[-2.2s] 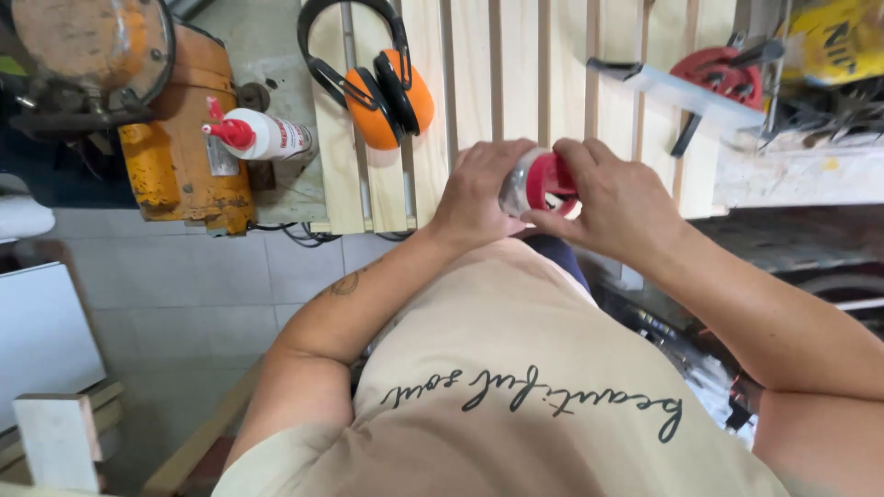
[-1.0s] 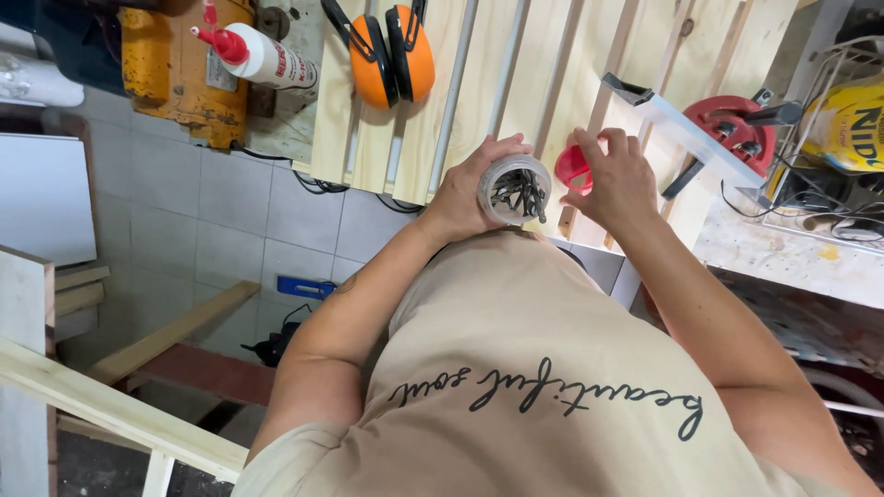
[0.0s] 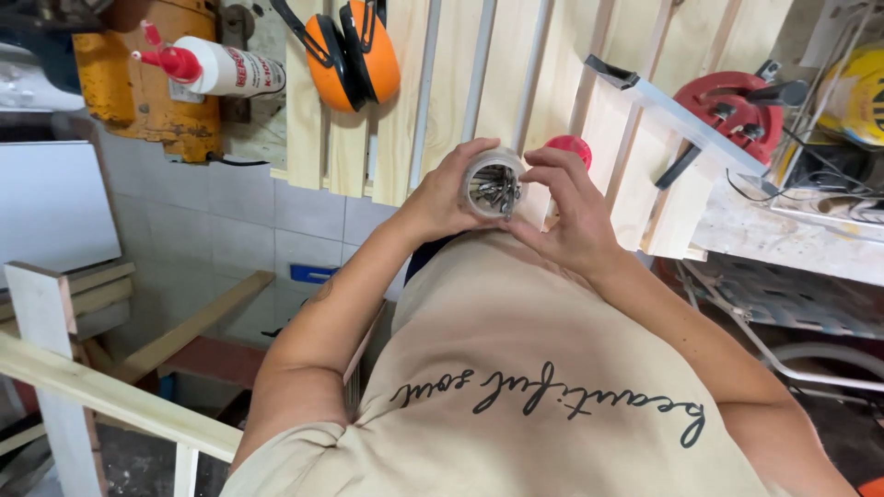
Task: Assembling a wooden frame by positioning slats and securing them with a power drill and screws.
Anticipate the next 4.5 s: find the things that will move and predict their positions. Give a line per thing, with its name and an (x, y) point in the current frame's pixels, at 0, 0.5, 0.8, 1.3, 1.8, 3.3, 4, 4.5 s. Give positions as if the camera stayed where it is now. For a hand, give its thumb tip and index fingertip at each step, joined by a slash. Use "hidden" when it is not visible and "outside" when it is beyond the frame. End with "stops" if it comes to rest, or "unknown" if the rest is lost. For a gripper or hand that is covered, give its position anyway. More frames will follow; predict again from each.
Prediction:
clear plastic jar of drill bits: (493, 186) (519, 189) (525, 197) (520, 195) (492, 188) (494, 179) stops
dark drill bit: hidden hidden hidden hidden hidden (376, 169) (410, 208) (430, 200)
left hand: (507, 233)/(495, 141) (497, 180)/(494, 159) (494, 190)/(495, 180) (494, 200)/(495, 181) (455, 178)/(458, 178) (397, 172)/(420, 170) (432, 205)/(448, 201) (444, 203)/(462, 200)
right hand: (500, 220)/(522, 174) (476, 209)/(506, 151) (476, 213)/(510, 153) (476, 213)/(515, 151) (501, 229)/(522, 163) (500, 199)/(501, 194) (497, 207)/(491, 196) (495, 176)/(490, 159)

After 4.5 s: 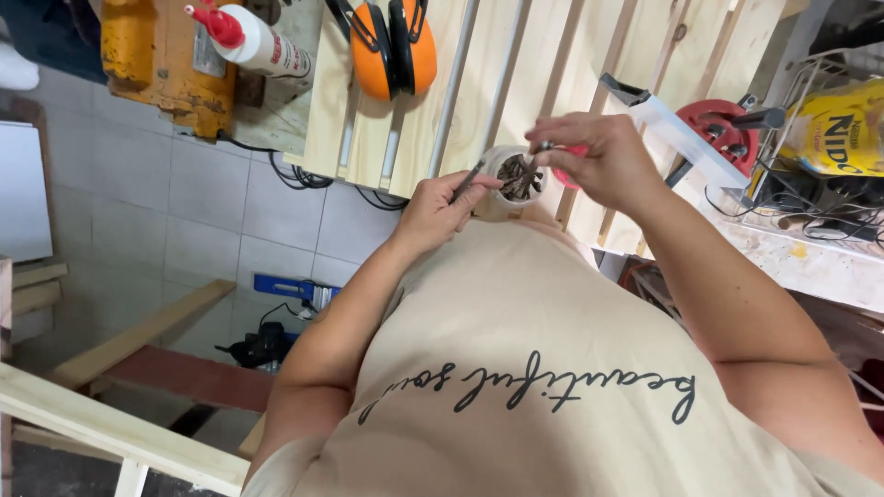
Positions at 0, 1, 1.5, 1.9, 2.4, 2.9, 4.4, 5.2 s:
dark drill bit: (466, 182) (503, 135) (505, 140) (463, 113) hidden hidden hidden hidden
slim twist drill bit: hidden (518, 180) (518, 187) (489, 136) (534, 152) (462, 139) (390, 276) (342, 357)
thick metal drill bit: (532, 168) (536, 161) (538, 167) (567, 155) (597, 164) (530, 185) hidden hidden
left hand: (481, 186)/(496, 185) (536, 176)/(523, 173) (538, 184)/(517, 178) (493, 120)/(506, 125) (541, 149)/(553, 156) (458, 125)/(479, 123) (430, 344)/(427, 336) outside
right hand: (534, 161)/(530, 145) (541, 130)/(540, 138) (543, 137)/(541, 141) (581, 118)/(577, 122) (617, 135)/(610, 134) (527, 180)/(521, 176) (380, 278)/(398, 279) (347, 359)/(340, 356)

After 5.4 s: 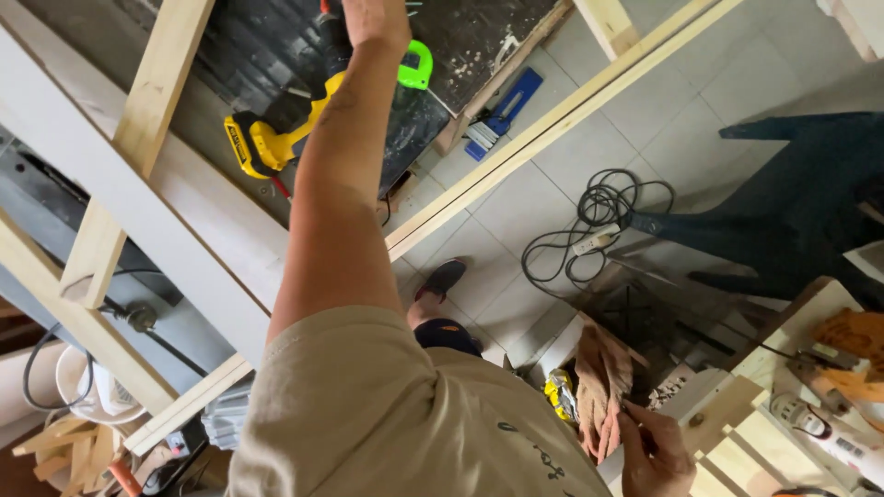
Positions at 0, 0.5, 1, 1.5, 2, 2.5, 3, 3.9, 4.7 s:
slim twist drill bit: (623, 409) (655, 435) outside outside outside (695, 437) (692, 332) (789, 296) (662, 121)
silver screw: hidden (636, 407) outside outside outside (672, 410) (678, 312) (751, 283) (415, 41)
left hand: (420, 11)/(427, 11) (637, 406)/(643, 408) outside outside outside (674, 420)/(699, 404) (661, 303)/(670, 287) (734, 281)/(732, 270) (400, 50)/(392, 42)
right hand: (621, 418)/(626, 408) (638, 431)/(654, 424) outside outside outside (686, 421)/(692, 429) (674, 325)/(684, 325) (761, 285)/(776, 285) (641, 112)/(639, 108)

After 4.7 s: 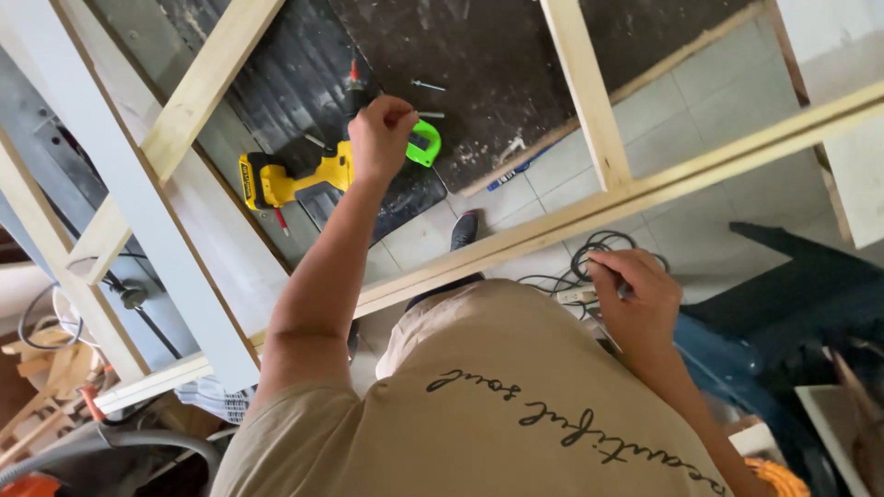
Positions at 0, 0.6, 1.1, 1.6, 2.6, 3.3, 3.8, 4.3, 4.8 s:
slim twist drill bit: (605, 276) (600, 247) (508, 157) (459, 59) (468, 52) (468, 52) (453, 48) (412, 185) (398, 210)
silver screw: (430, 115) (420, 100) stops
yellow cordless drill: (329, 168) (329, 168) (350, 174) (340, 164) (355, 304) (324, 333) (340, 315) (375, 324) (386, 390)
driver bit with orange collar: (355, 69) (355, 69) (355, 69) (347, 68) (323, 137) (360, 111) stops
left hand: (414, 118)/(408, 110) (382, 115)/(379, 98) (332, 195)/(332, 140) (349, 189)/(339, 147) (377, 278)/(392, 263) (392, 323)/(367, 300) (397, 318)/(384, 286) (429, 327)/(419, 286) (443, 363)/(436, 347)
right hand: (593, 259)/(592, 256) (607, 252)/(598, 242) (510, 144)/(504, 140) (453, 67)/(445, 56) (351, 199)/(299, 157) (366, 123)/(360, 109) (452, 42)/(452, 43) (412, 180)/(412, 184) (378, 220)/(382, 206)

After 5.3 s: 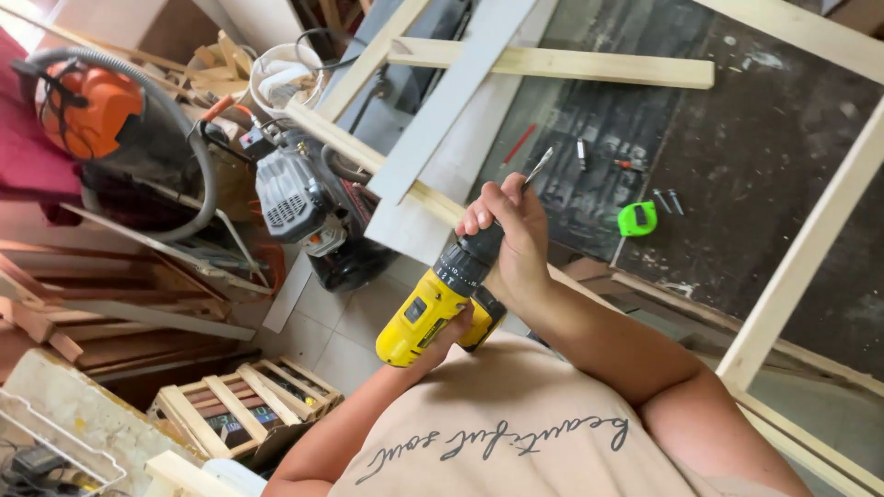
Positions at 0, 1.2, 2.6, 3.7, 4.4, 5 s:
slim twist drill bit: (533, 171) (428, 175) (327, 166) (356, 145) (316, 150) (320, 148)
yellow cordless drill: (439, 297) (350, 294) (297, 283) (315, 260) (282, 230) (275, 227)
left hand: (479, 308)/(477, 303) (406, 312)/(404, 284) (332, 291)/(320, 267) (352, 267)/(339, 255) (291, 236)/(291, 228) (286, 233)/(285, 216)
right hand: (488, 184)/(509, 204) (421, 171)/(385, 193) (285, 184)/(290, 174) (309, 172)/(308, 167) (369, 115)/(338, 86) (373, 121)/(371, 103)

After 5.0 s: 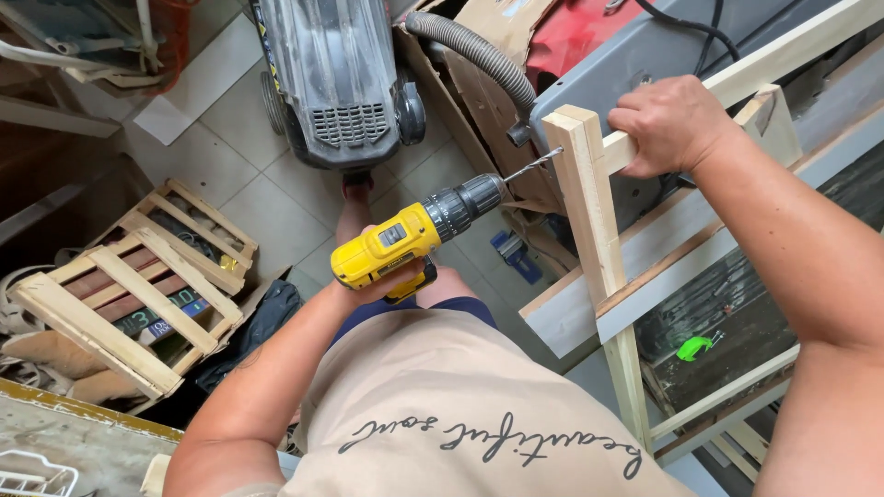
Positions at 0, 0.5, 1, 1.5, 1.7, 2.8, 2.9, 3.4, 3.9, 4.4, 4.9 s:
slim twist drill bit: (532, 164) (531, 168) (534, 170) (532, 166) (532, 166) (523, 170) (522, 173) (521, 179) (529, 174) stops
left hand: (419, 267)/(423, 234) (420, 273)/(424, 249) (426, 272)/(429, 252) (427, 268)/(435, 254) (428, 268)/(435, 254) (432, 270)/(443, 257) (430, 271)/(441, 260) (432, 280)/(441, 271) (433, 272)/(440, 265) (428, 266)/(436, 262) (431, 265)/(441, 258)
right hand: (613, 153)/(637, 134) (611, 147)/(642, 139) (625, 144)/(645, 141) (630, 146)/(642, 142) (635, 146)/(642, 143) (591, 247)/(586, 228) (591, 241)/(587, 226) (598, 238)/(588, 226) stops

